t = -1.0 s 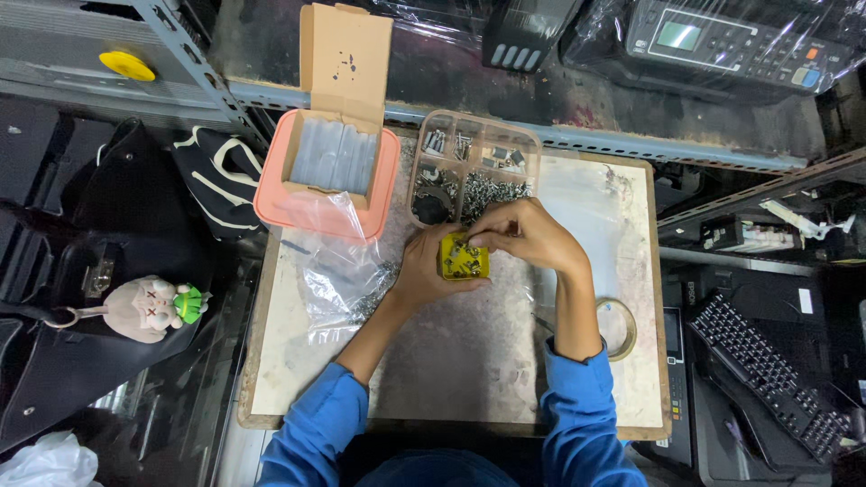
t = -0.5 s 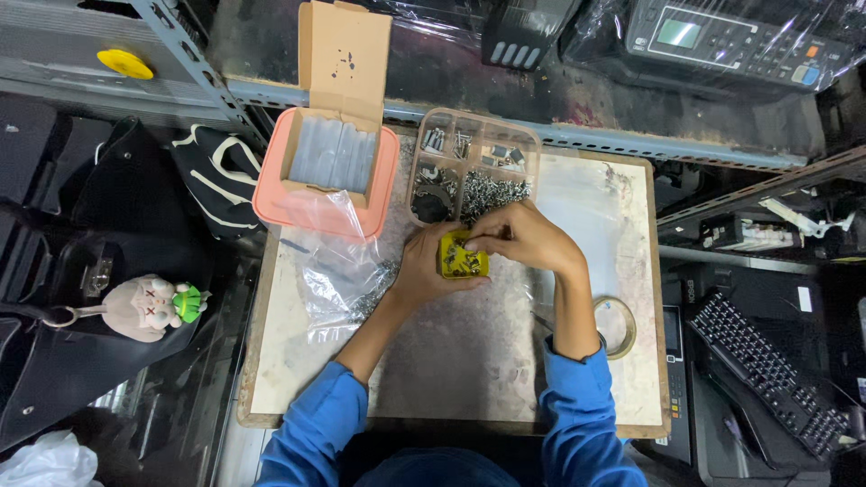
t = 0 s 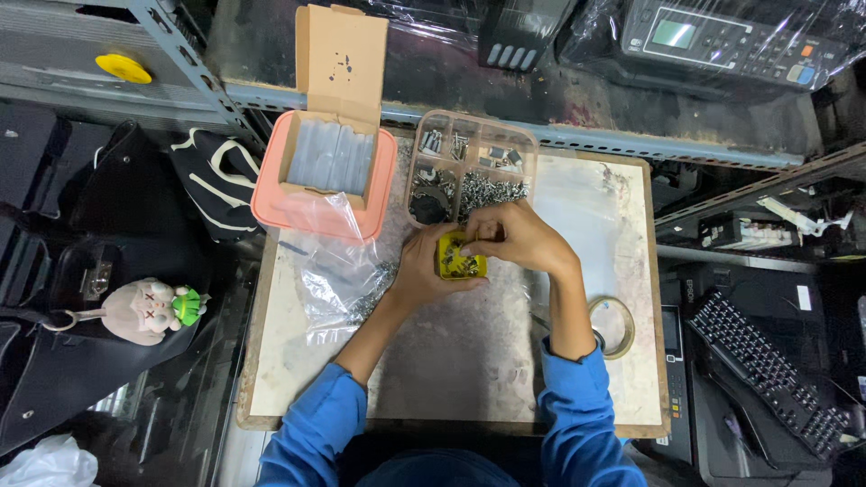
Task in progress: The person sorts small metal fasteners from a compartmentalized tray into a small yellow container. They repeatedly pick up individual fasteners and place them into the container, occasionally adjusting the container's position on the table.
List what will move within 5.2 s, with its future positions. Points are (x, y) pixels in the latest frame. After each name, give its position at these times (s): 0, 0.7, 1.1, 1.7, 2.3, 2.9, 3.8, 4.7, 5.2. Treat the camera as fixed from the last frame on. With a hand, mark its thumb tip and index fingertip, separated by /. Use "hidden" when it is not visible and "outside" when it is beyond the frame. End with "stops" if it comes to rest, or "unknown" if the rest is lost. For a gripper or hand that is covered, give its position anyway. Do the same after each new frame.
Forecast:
small metal fastener: hidden hidden hidden (487, 223) (497, 202) (483, 226) (466, 240) (465, 240) (465, 247)
right hand: (465, 254)/(469, 246) (447, 249)/(453, 233) (489, 212)/(481, 199) (491, 227)/(485, 224) (499, 211)/(496, 191) (489, 233)/(486, 214) (469, 243)/(465, 232) (467, 241)/(464, 230) (469, 250)/(468, 241)

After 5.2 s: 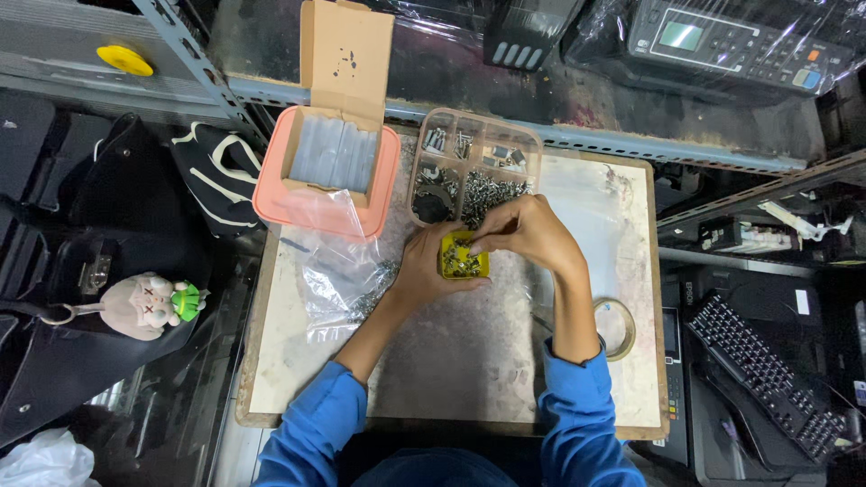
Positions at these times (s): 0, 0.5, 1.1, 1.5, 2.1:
right hand: (472, 250)/(472, 241) (474, 251)/(464, 229) (482, 219)/(476, 208) (496, 238)/(493, 222) (495, 219)/(490, 206)

